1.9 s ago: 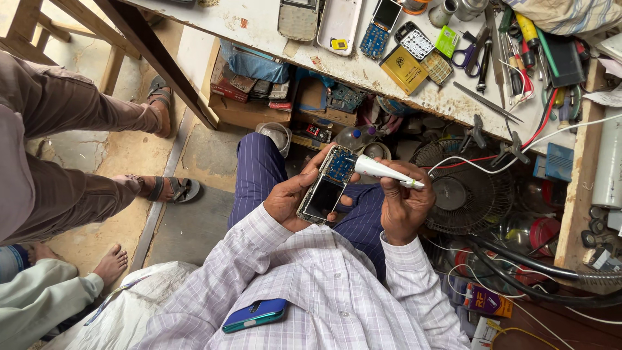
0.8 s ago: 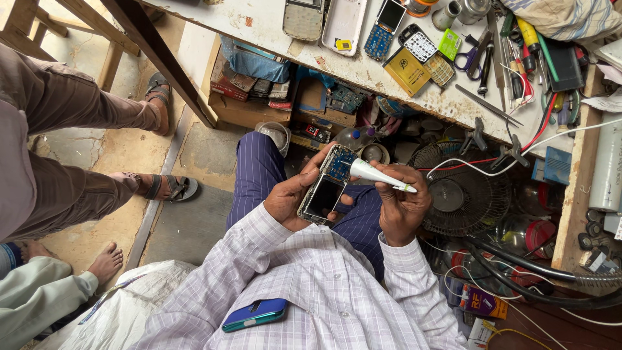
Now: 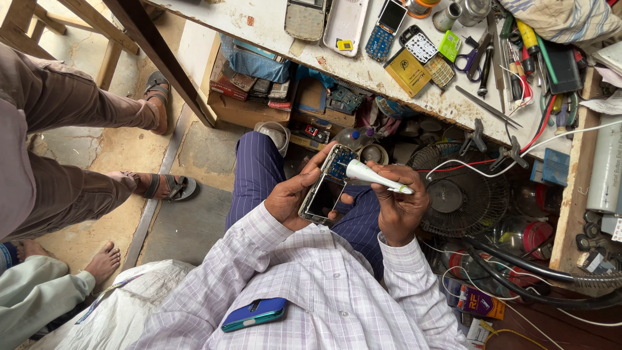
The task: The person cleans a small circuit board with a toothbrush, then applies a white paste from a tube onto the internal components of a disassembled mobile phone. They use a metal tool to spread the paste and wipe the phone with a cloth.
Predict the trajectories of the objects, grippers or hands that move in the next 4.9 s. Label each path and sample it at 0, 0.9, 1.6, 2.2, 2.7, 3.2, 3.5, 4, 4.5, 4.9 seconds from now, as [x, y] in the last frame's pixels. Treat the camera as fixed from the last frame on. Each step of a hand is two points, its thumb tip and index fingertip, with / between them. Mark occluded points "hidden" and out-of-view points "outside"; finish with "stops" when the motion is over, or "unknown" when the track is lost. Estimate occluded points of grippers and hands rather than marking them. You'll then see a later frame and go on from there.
white glue tube: [375, 177] [374, 179] [376, 184] [377, 185] [379, 182] [383, 179] [382, 179] [377, 187] [384, 187] [558, 216]
right hand: [374, 182]/[384, 177] [374, 184]/[384, 179] [374, 188]/[383, 181] [376, 190]/[385, 182] [378, 188]/[386, 178] [382, 185]/[389, 175] [381, 186]/[388, 177] [376, 192]/[383, 183] [385, 193]/[393, 183] [550, 234]/[558, 211]

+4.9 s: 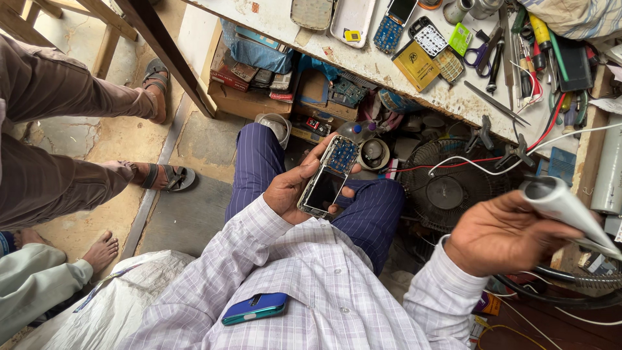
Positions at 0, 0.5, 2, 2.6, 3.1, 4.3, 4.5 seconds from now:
disassembled keypad phone: [328, 177] [329, 177] [327, 176] [331, 174] [329, 173] [328, 169] [324, 164]
white glue tube: [570, 211] [382, 181] [369, 181] [439, 156] [444, 168] [172, 140] [168, 131]
left hand: [311, 161]/[335, 132] [311, 160]/[335, 133] [315, 161]/[334, 132] [312, 153]/[336, 130] [309, 154]/[333, 130] [283, 151]/[310, 141] [261, 142]/[293, 130]
right hand: [562, 229]/[570, 206] [382, 187]/[390, 178] [361, 186]/[371, 177] [453, 163]/[443, 149] [449, 175]/[442, 159] [203, 152]/[197, 127] [191, 145]/[190, 117]

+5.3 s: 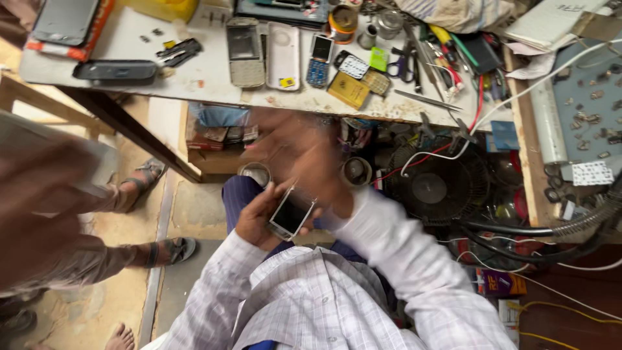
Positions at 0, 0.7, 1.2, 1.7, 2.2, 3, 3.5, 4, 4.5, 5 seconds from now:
disassembled keypad phone: [294, 209] [291, 208] [285, 212] [290, 214] [298, 215] [300, 267] [291, 260] [298, 258] [291, 239] [297, 204]
metal tweezers: [428, 101] [428, 101] [428, 101] hidden hidden hidden [426, 99] [439, 58] [392, 79] [388, 119]
left hand: [259, 178]/[297, 168] [259, 187]/[293, 179] [253, 197]/[288, 187] [268, 206]/[285, 195] [279, 219]/[287, 201] [316, 219]/[317, 242] [244, 190]/[299, 217] [277, 223]/[301, 218] [293, 234]/[283, 199] [299, 202]/[301, 175]
right hand: [256, 154]/[261, 119] [326, 50]/[329, 37] [208, 68]/[208, 49] [372, 73]/[367, 52] [361, 77]/[355, 67] [357, 78]/[352, 60] [429, 103]/[431, 89] [423, 65]/[426, 55] [376, 81]/[383, 75] [382, 105]/[374, 100]

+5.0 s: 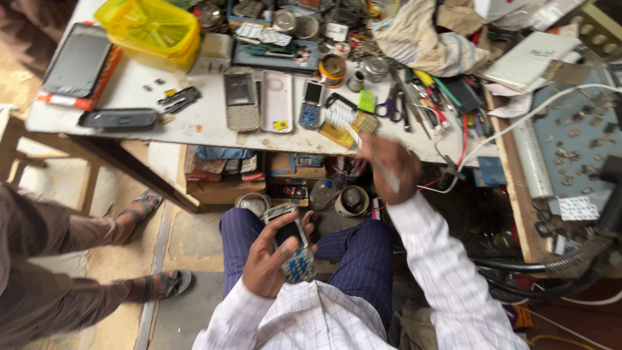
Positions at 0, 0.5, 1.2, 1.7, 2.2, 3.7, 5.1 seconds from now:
disassembled keypad phone: [291, 244] [281, 226] [274, 231] [276, 230] stops
metal tweezers: [376, 161] [351, 259] [324, 212] [329, 240] stops
white keypad dome sheet: [340, 115] [294, 218] [295, 227] [302, 253] [299, 254] [295, 254] [294, 253]
left hand: [293, 242]/[295, 214] [291, 224]/[293, 222] [291, 234]/[290, 226] [258, 228]/[248, 199] [267, 232]/[257, 201] [282, 263]/[249, 205] [281, 258]/[249, 203]
right hand: [370, 147]/[362, 143] [338, 242]/[347, 236] [323, 212]/[332, 202] [330, 239]/[334, 234] [327, 243]/[332, 239] stops

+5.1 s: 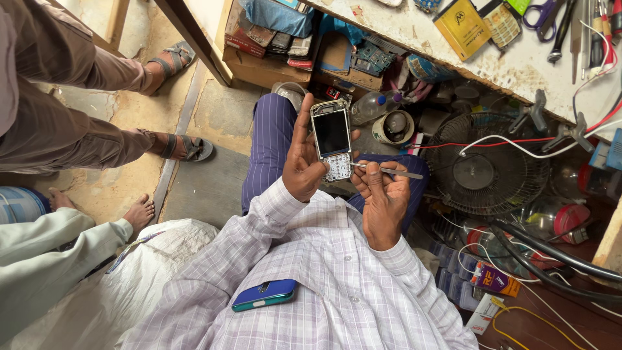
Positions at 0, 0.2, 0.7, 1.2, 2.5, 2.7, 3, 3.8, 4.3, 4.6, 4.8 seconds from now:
metal tweezers: [387, 170] [386, 170] [401, 171] [379, 167] [374, 168] [374, 168] [378, 167] [378, 173] stops
right hand: [374, 166]/[379, 164] [374, 167]/[380, 164] [395, 168]/[396, 162] [350, 170]/[353, 161] [344, 167]/[346, 162] [348, 168]/[347, 163] [360, 167]/[348, 163] [345, 176]/[348, 165] stops

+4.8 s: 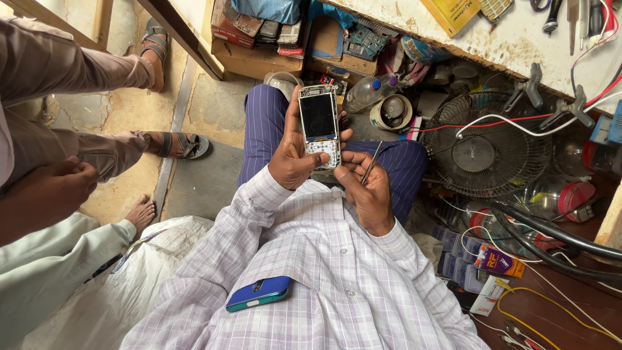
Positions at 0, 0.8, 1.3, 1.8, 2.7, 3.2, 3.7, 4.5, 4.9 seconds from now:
disassembled keypad phone: [320, 127] [326, 128] [327, 132] [327, 133] [329, 134] [330, 136] [329, 136] [333, 142] [336, 142]
metal tweezers: [372, 163] [370, 162] [367, 160] [394, 158] [379, 157] [362, 164] [361, 163] [371, 162] [378, 164]
white keypad dome sheet: [324, 153] [327, 155] [327, 158] [328, 158] [329, 159] [330, 161] [329, 162] [332, 168] [334, 167]
left hand: [327, 158]/[297, 87] [314, 165]/[303, 85] [320, 165]/[304, 88] [328, 161]/[306, 93] [330, 162]/[310, 93] [329, 163]/[311, 94] [327, 166]/[311, 97] [329, 170]/[317, 99] [330, 169]/[320, 101]
right hand: [341, 168]/[341, 157] [340, 165]/[343, 157] [340, 163]/[343, 160] [372, 158]/[378, 147] [354, 157]/[365, 150] [342, 165]/[352, 159] [342, 164]/[351, 158] [343, 168]/[345, 161] [346, 167]/[348, 162]

